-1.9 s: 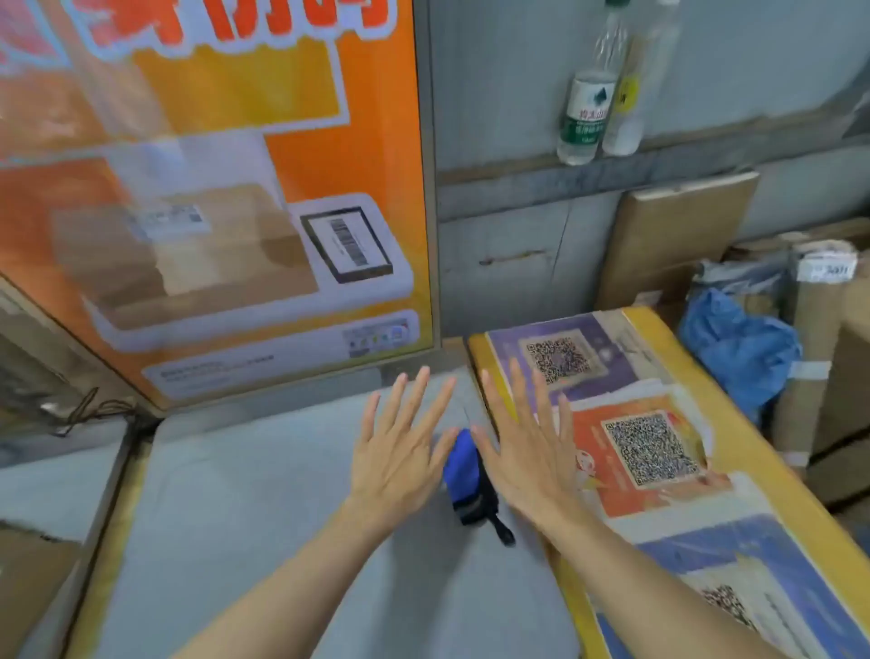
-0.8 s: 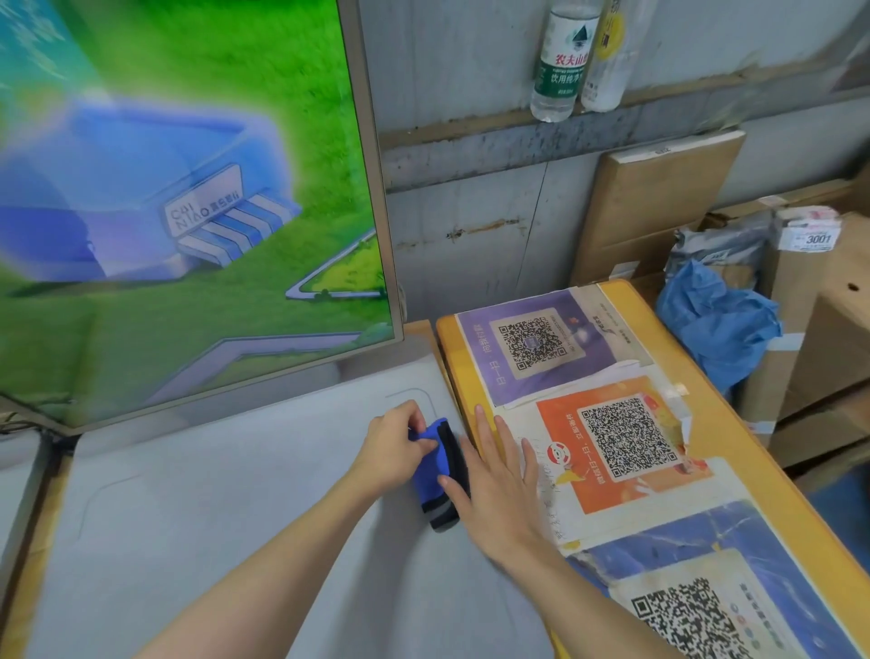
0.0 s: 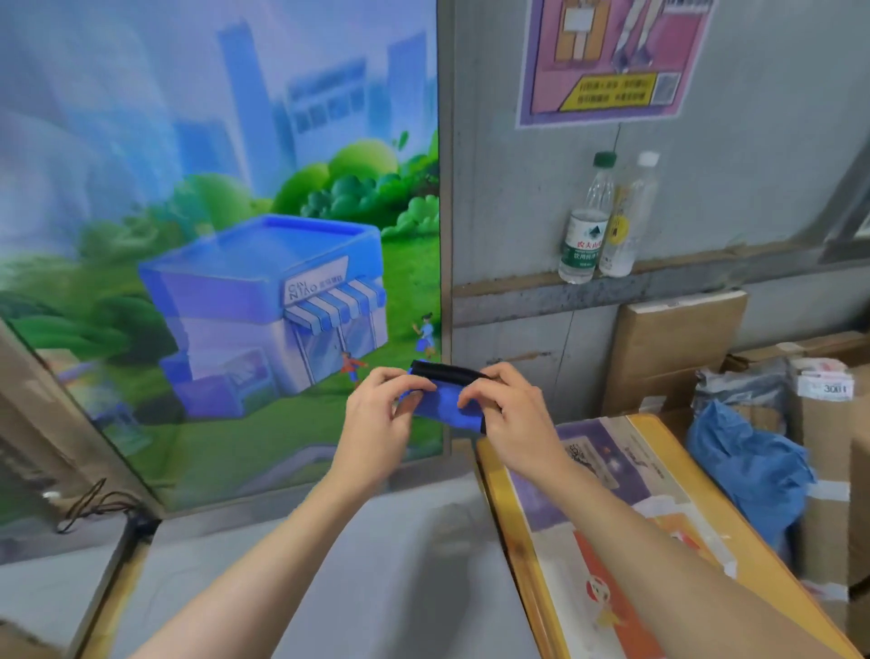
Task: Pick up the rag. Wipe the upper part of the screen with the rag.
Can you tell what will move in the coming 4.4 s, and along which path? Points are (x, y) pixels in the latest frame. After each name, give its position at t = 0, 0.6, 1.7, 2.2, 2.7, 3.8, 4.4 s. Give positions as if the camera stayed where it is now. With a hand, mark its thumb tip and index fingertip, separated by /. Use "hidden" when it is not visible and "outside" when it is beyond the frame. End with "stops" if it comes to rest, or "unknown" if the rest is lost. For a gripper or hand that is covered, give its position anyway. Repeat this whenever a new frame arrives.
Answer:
blue rag with black trim: (447, 398) (251, 115) outside outside outside outside outside
left hand: (413, 396)/(433, 390) (267, 216)/(248, 144) outside outside outside outside outside
right hand: (486, 402)/(460, 410) (336, 159)/(289, 131) outside outside outside outside outside

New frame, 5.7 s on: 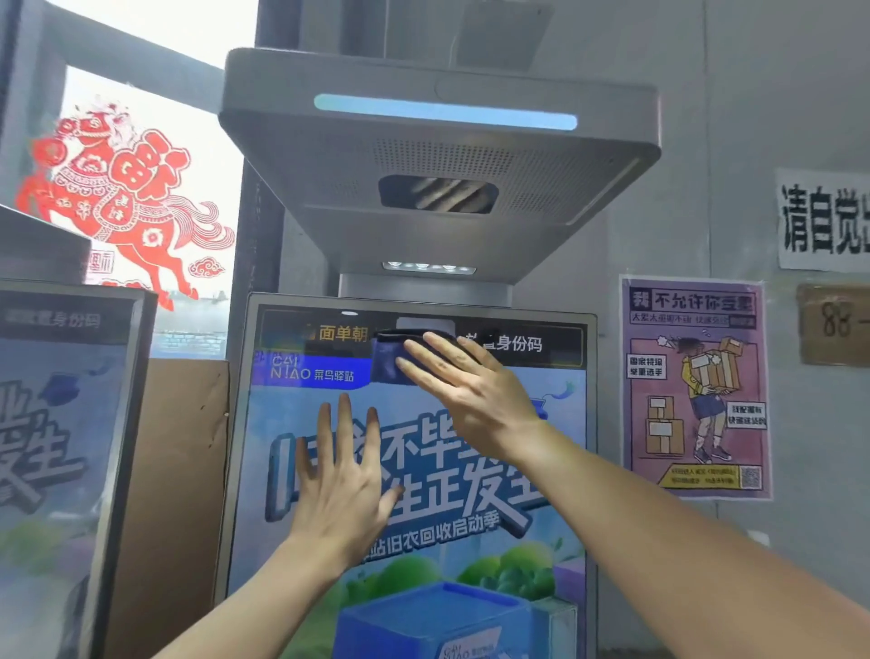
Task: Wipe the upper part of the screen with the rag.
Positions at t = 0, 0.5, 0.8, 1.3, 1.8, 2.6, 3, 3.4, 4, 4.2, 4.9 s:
blue rag with black trim: (423, 357) (453, 329) (458, 379) (497, 326) (514, 358) (541, 402) (532, 394) (516, 350) (481, 377) (479, 337) (424, 401)
left hand: (403, 476)/(365, 405) (409, 475)/(363, 401) (432, 480)/(397, 405) (454, 473)/(432, 405) (457, 474)/(433, 410) (456, 479)/(431, 413) (453, 483)/(431, 417) (428, 498)/(405, 431) (404, 494)/(378, 440) (395, 497)/(376, 443) (358, 512)/(350, 457)
right hand: (459, 392)/(406, 356) (492, 370)/(439, 329) (497, 411)/(441, 381) (529, 366)/(484, 321) (554, 399)/(502, 357) (586, 450)/(533, 404) (571, 432)/(521, 392) (537, 399)/(500, 353) (520, 409)/(467, 378) (505, 388)/(464, 337) (464, 435)/(414, 402)

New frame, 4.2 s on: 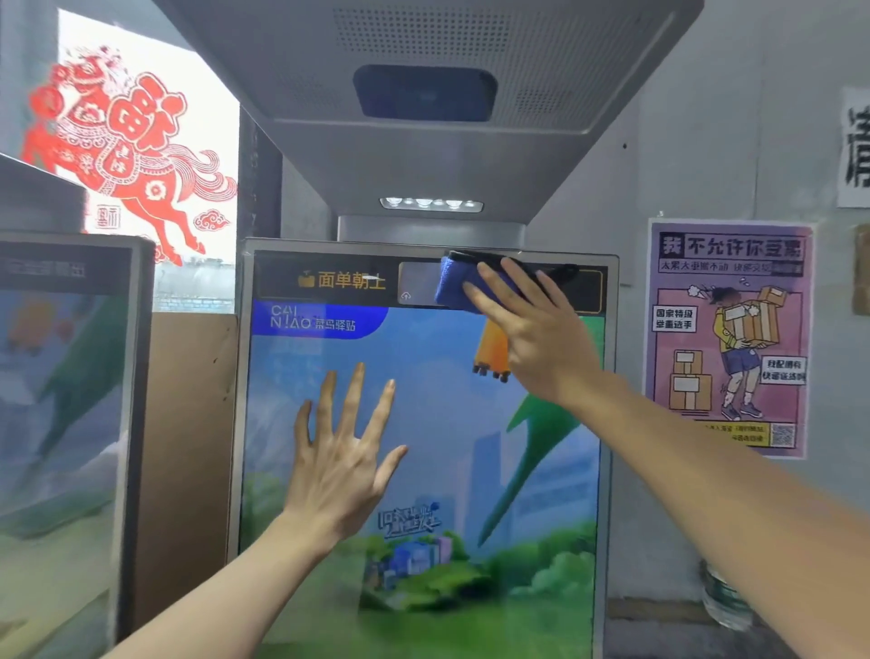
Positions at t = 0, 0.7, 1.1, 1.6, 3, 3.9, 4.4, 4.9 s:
blue rag with black trim: (489, 283) (430, 350) (420, 293) (375, 371) (304, 326) (275, 383) (344, 334) (369, 416)
left hand: (401, 446)/(382, 394) (364, 461)/(357, 407) (359, 465)/(355, 409) (345, 477)/(341, 418) (331, 485)/(328, 429) (322, 509)/(322, 459) (330, 513)/(327, 458) (328, 514)/(326, 456)
right hand: (517, 337)/(473, 283) (471, 384)/(420, 352) (452, 347)/(410, 301) (421, 401)/(366, 372) (343, 362)/(295, 333) (308, 420)/(266, 390) (382, 365)/(339, 338) (416, 438)/(362, 413)

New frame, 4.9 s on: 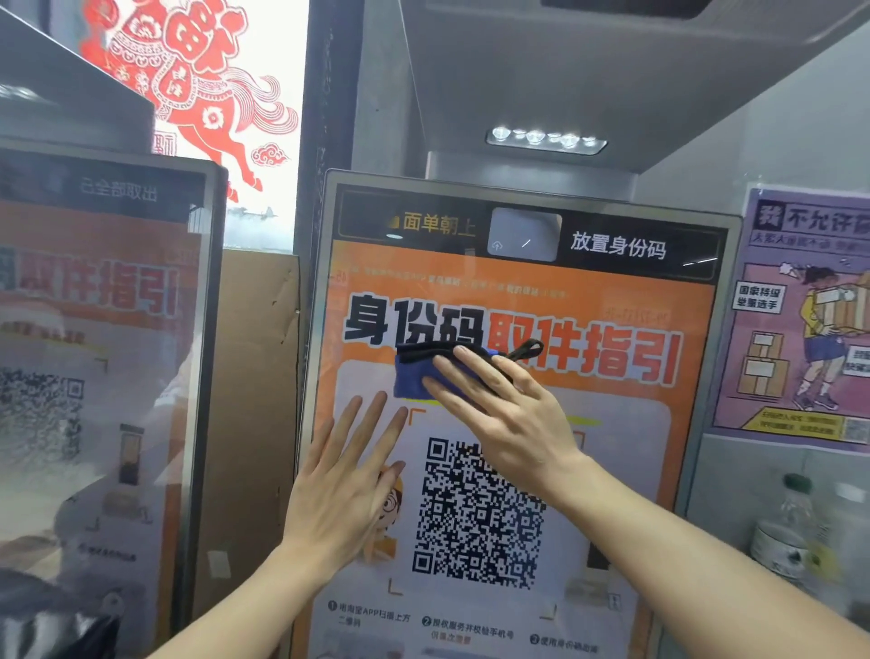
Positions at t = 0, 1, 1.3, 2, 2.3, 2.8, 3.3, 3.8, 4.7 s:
blue rag with black trim: (447, 371) (543, 363) (568, 339) (633, 341) (626, 416) (659, 351) (624, 491) (611, 383) (564, 393)
left hand: (397, 465)/(395, 408) (433, 454)/(403, 403) (470, 456)/(465, 393) (489, 473)/(480, 405) (493, 468)/(478, 406) (491, 477)/(474, 409) (480, 475)/(472, 409) (482, 468)/(473, 406) (423, 403)/(429, 351)
right hand: (497, 397)/(438, 367) (588, 390)/(532, 357) (602, 386)/(560, 338) (668, 381)/(629, 338) (662, 447)/(617, 411) (689, 383)/(658, 346) (668, 521)/(617, 487) (649, 419)/(610, 379) (596, 440)/(563, 388)

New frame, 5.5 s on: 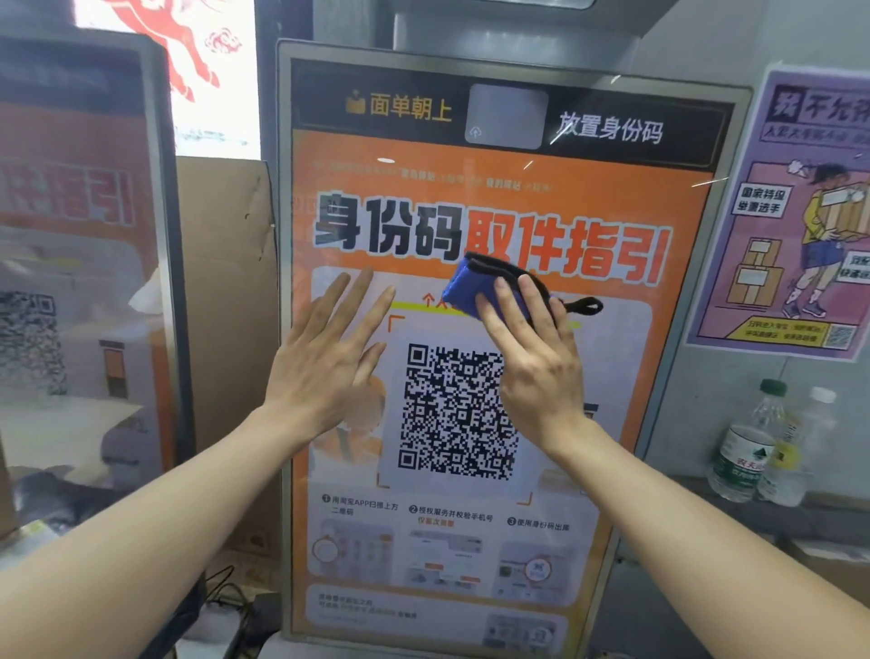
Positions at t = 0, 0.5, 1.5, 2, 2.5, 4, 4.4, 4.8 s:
blue rag with black trim: (495, 291) (460, 299) (381, 311) (345, 341) (312, 368) (478, 361) (504, 445) (558, 364)
left hand: (378, 344)/(382, 288) (367, 347)/(376, 294) (319, 285)/(352, 237) unknown
right hand: (529, 345)/(493, 291) (504, 342)/(458, 293) (410, 352)/(375, 311) unknown

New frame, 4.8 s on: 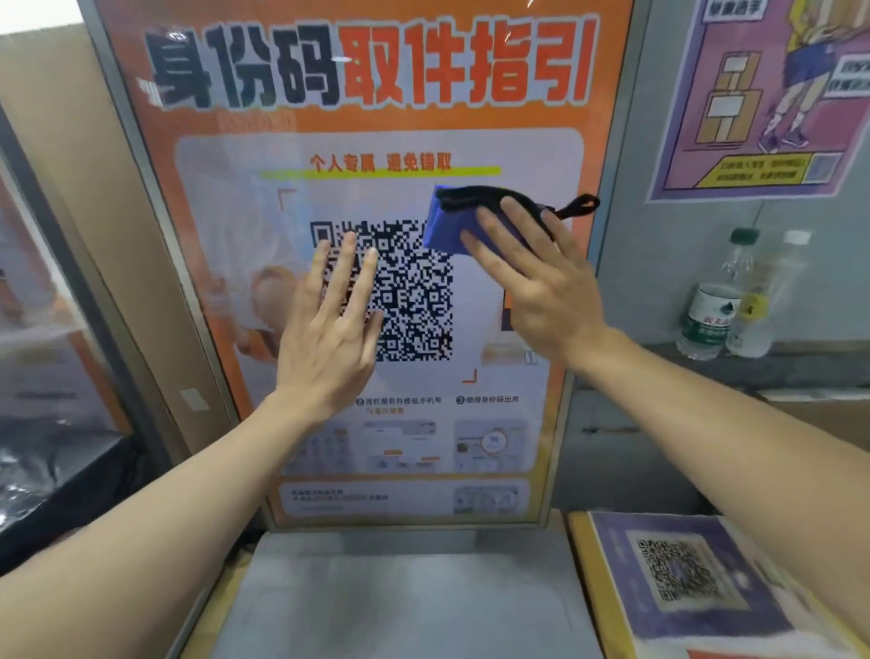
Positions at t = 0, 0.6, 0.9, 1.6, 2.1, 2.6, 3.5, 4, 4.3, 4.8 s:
blue rag with black trim: (483, 224) (532, 256) (544, 262) (507, 314) (468, 391) (452, 331) (399, 340) (355, 395) (342, 342) (307, 411)
left hand: (377, 311)/(364, 251) (387, 310)/(363, 249) (384, 314)/(361, 253) (376, 360)/(372, 306) (365, 359)/(366, 306) (330, 350)/(325, 295) (292, 345)/(284, 292) (270, 338)/(269, 290) (242, 332)/(260, 292) (222, 333)/(255, 298)
right hand: (530, 256)/(478, 223) (579, 278)/(530, 251) (585, 297)/(540, 265) (535, 334)/(500, 306) (487, 420)/(457, 392) (470, 358)/(444, 325) (425, 365)/(392, 332) (382, 428)/(343, 396) (364, 374)/(335, 335) (339, 440)/(300, 407)

